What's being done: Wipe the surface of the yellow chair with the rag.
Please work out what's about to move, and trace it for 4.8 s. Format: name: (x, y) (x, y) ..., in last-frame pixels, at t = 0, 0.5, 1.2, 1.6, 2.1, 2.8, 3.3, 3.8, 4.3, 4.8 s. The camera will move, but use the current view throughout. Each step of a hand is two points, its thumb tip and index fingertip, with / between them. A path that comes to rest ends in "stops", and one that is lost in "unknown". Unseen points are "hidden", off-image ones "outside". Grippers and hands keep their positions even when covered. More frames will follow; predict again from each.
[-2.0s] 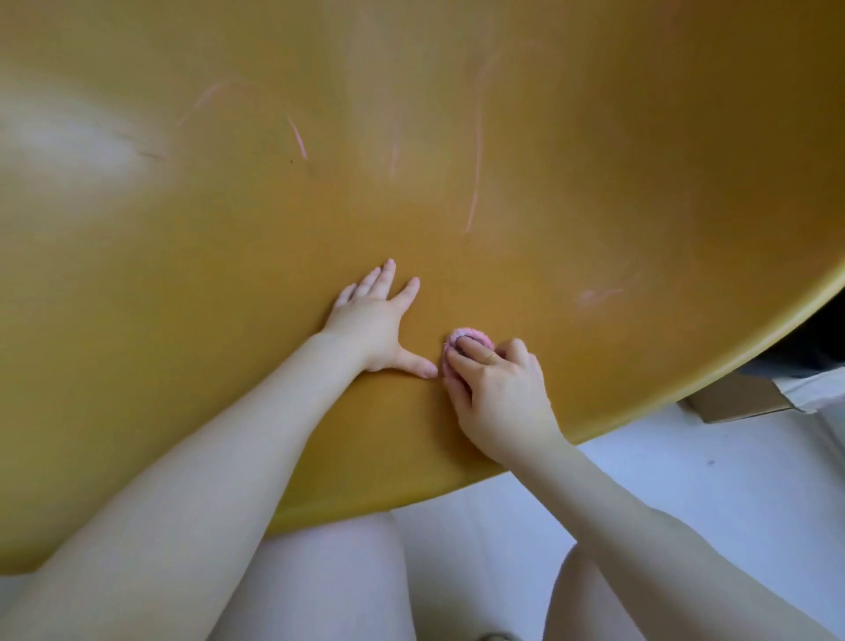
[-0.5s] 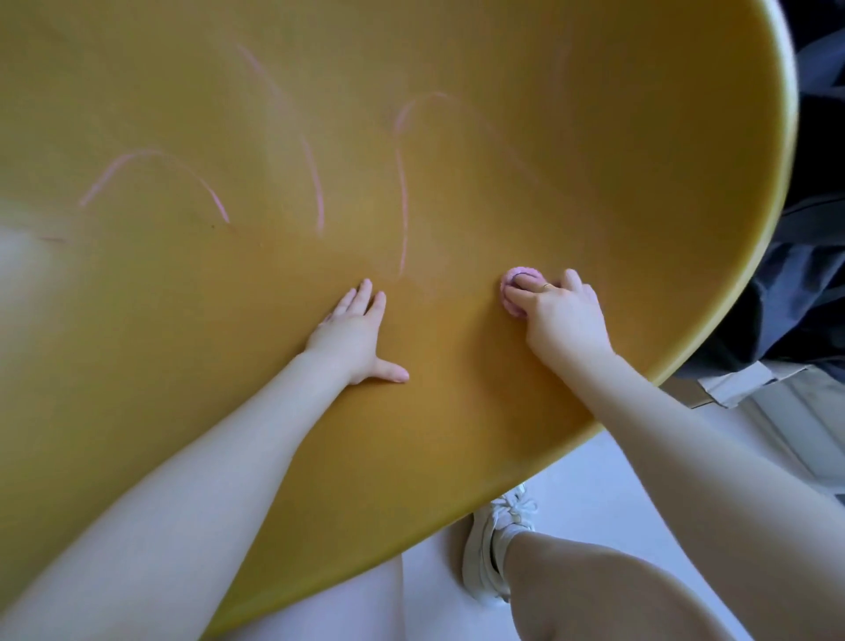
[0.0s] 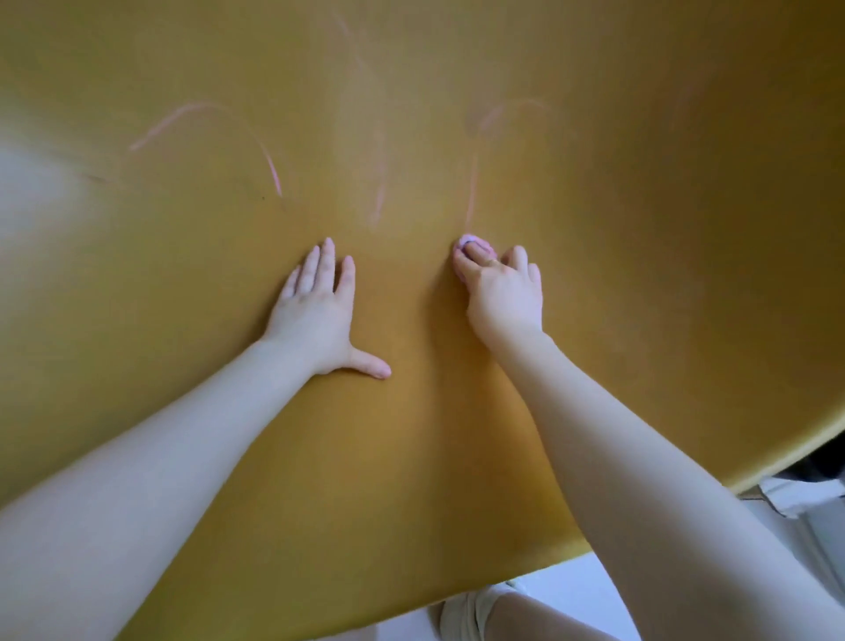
pink rag: (474, 252) (446, 257) (450, 216) (360, 265) (448, 304) (501, 417) (531, 451) (705, 372) (691, 291) (624, 271)
left hand: (392, 371)/(348, 249) (399, 363)/(344, 242) (353, 329)/(308, 231) (353, 324)/(306, 223) (412, 359)/(382, 252) (474, 436)/(479, 329) (473, 401)/(476, 344) (494, 418)/(484, 334) (519, 340)/(514, 289) (547, 357)/(533, 265)
right hand: (483, 273)/(457, 242) (465, 268)/(443, 250) (464, 238)/(445, 204) (374, 289)/(344, 267) (470, 343)/(430, 329) (514, 467)/(480, 463) (524, 514)/(502, 504) (722, 429)/(680, 419) (712, 308)/(679, 291) (645, 285)/(604, 279)

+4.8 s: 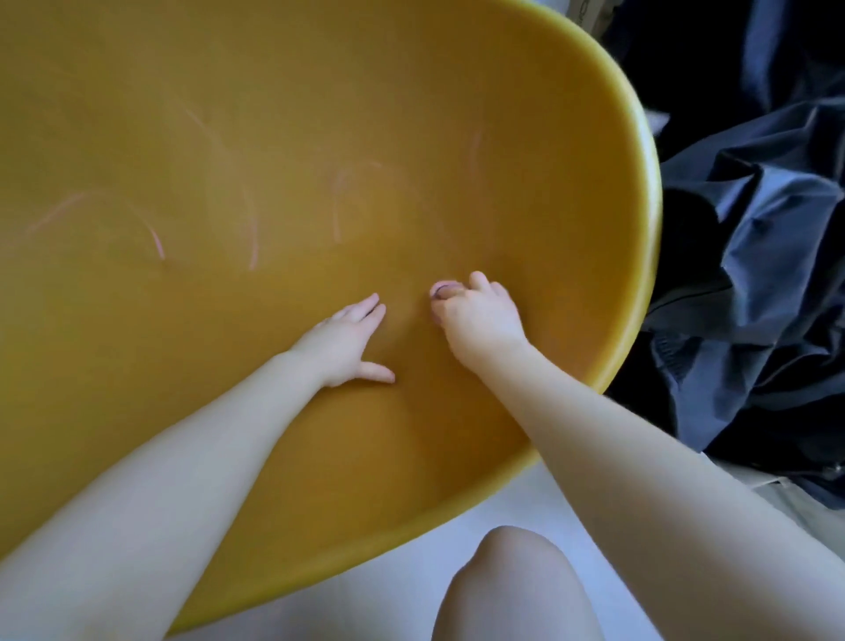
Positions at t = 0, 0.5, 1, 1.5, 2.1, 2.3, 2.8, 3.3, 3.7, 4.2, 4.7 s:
pink rag: (446, 292) (399, 303) (348, 306) (401, 221) (378, 192) (309, 254) (334, 210) (397, 146) (401, 195) (413, 270) (453, 254)
left hand: (397, 376)/(386, 296) (387, 393)/(380, 297) (342, 366)/(327, 286) (295, 310)/(274, 205) (295, 310)/(276, 204) (295, 309)/(276, 205) (297, 308)/(276, 205) (298, 307)/(275, 203) (306, 305)/(305, 213) (361, 328)/(352, 240) (355, 365)/(349, 285)
right hand: (459, 302)/(439, 301) (403, 317)/(392, 301) (345, 336)/(334, 315) (383, 256)/(377, 242) (365, 233)/(357, 211) (309, 284)/(300, 263) (338, 232)/(326, 218) (384, 178)/(383, 169) (423, 201)/(416, 211) (427, 308)/(409, 299) (458, 292)/(436, 277)

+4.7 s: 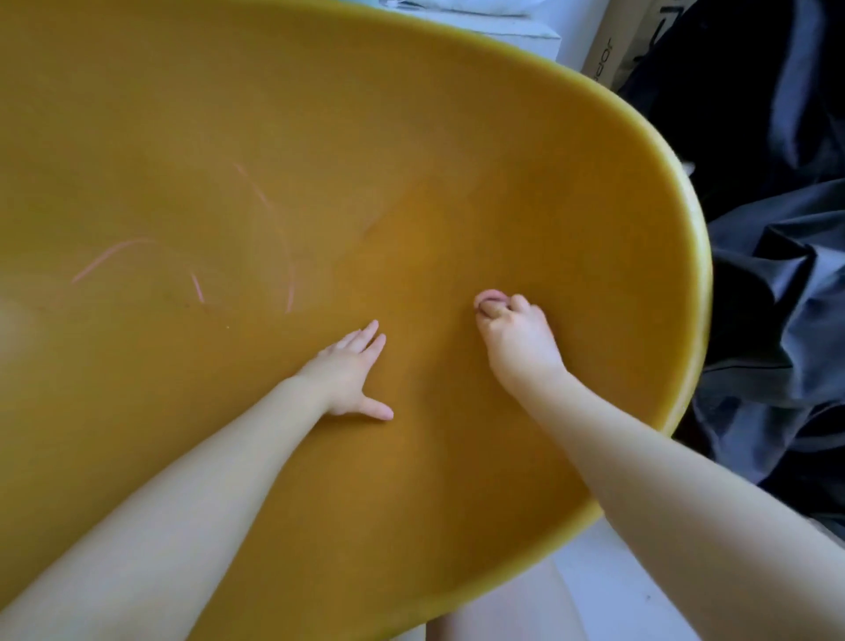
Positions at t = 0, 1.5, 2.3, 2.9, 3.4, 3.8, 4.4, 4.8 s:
pink rag: (491, 303) (499, 363) (556, 201) (540, 253) (503, 253) (523, 119) (470, 114) (427, 115)
left hand: (394, 412)/(386, 329) (432, 432)/(426, 346) (472, 361)/(457, 274) (472, 360)/(458, 273) (452, 356)/(459, 276) (329, 237)/(354, 133) (327, 231)/(324, 110) (330, 229)/(322, 110)
right hand: (497, 340)/(473, 323) (515, 391)/(490, 375) (575, 221)/(565, 230) (552, 280)/(552, 278) (515, 267)/(509, 255) (507, 139)/(515, 102) (469, 142)/(470, 104) (410, 138)/(419, 101)

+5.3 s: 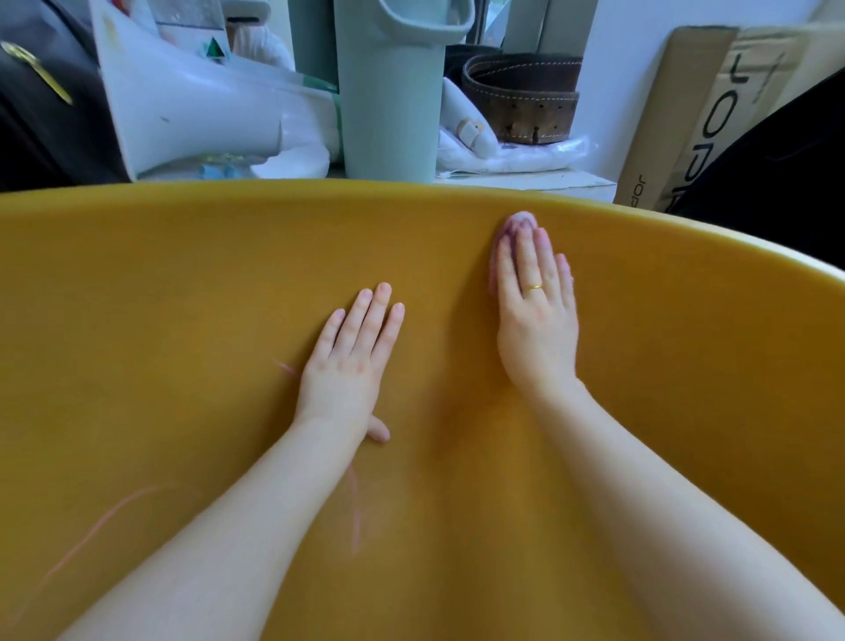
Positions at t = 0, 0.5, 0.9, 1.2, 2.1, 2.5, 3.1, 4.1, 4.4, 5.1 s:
pink rag: (516, 247) (427, 286) (497, 291) (522, 291) (451, 276) (560, 249) (520, 325) (491, 574) (519, 559) (479, 515)
left hand: (396, 420)/(394, 296) (386, 415)/(341, 283) (387, 413)/(340, 290) (386, 414)/(341, 293) (387, 413)/(343, 293) (388, 412)/(342, 294) (381, 412)/(352, 304) (433, 507)/(467, 547) (418, 490)/(455, 529) (423, 486)/(450, 491)
right hand: (515, 284)/(506, 239) (444, 313)/(418, 279) (466, 323)/(475, 284) (528, 320)/(503, 292) (416, 313)/(446, 259) (556, 291)/(555, 237) (540, 358)/(530, 307) (496, 499)/(485, 453) (534, 485)/(575, 546) (520, 485)/(505, 482)

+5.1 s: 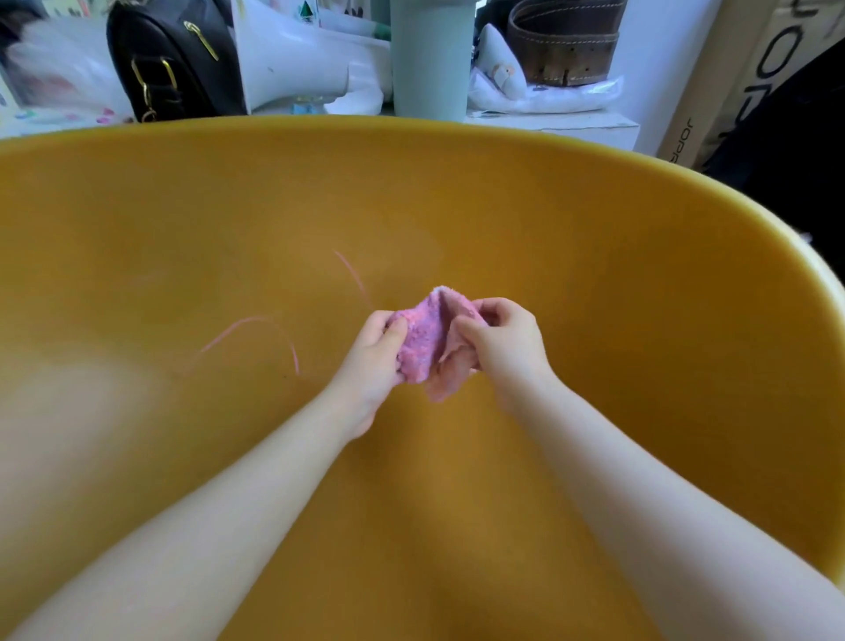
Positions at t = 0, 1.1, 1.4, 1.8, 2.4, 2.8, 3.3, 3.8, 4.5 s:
pink rag: (436, 338) (427, 345) (407, 342) (431, 372) (424, 340) (448, 330) (446, 306) (555, 166) (478, 172)
left hand: (404, 317)/(419, 320) (394, 316)/(414, 312) (384, 341)/(397, 307) (399, 361)/(391, 321) (400, 324)/(420, 323) (416, 292)/(441, 318) (443, 293)/(448, 288) (392, 248)/(399, 181) (368, 280)/(371, 176)
right hand: (464, 324)/(456, 322) (425, 314)/(419, 320) (436, 363)/(415, 330) (444, 326)/(442, 324) (439, 308)/(447, 314) (466, 323)/(459, 318) (455, 309)/(468, 283) (525, 194)/(534, 154) (463, 190)/(474, 139)

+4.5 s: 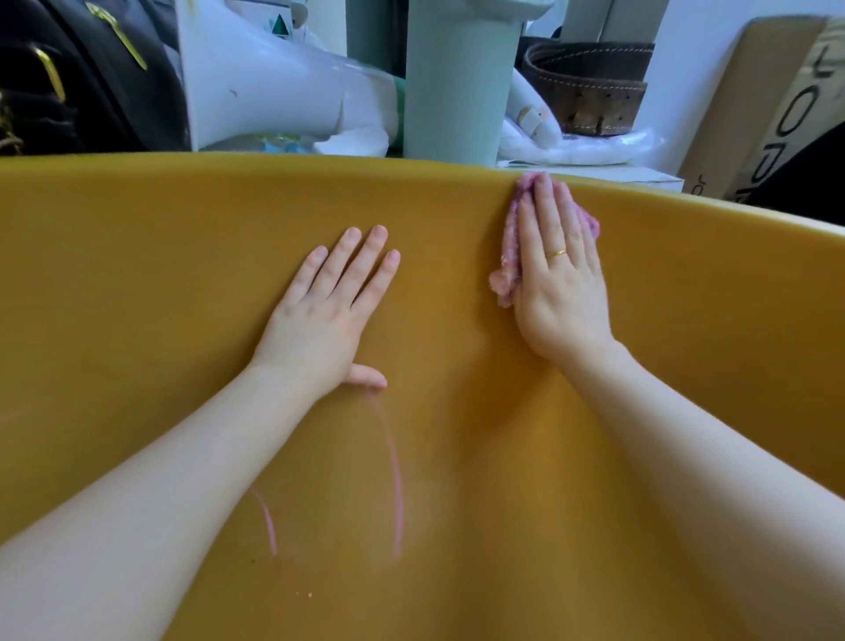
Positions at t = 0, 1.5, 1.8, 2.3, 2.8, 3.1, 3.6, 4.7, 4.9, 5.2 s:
pink rag: (537, 235) (404, 309) (429, 310) (394, 479) (409, 461) (495, 416) (415, 535) (248, 535) (180, 582) (362, 427)
left hand: (376, 384)/(387, 242) (297, 427)/(279, 266) (311, 411)/(277, 269) (320, 434)/(297, 310) (346, 595)/(315, 429) (348, 601)/(314, 432) (330, 627)/(274, 471) outside/(28, 502) outside/(20, 504) outside/(25, 501)
right hand: (514, 258)/(534, 192) (353, 383)/(376, 305) (403, 326)/(422, 265) (372, 516)/(367, 450) (390, 488)/(400, 422) (492, 434)/(482, 381) (412, 558)/(394, 465) (191, 591)/(240, 497) (167, 603)/(201, 501) (321, 440)/(368, 390)

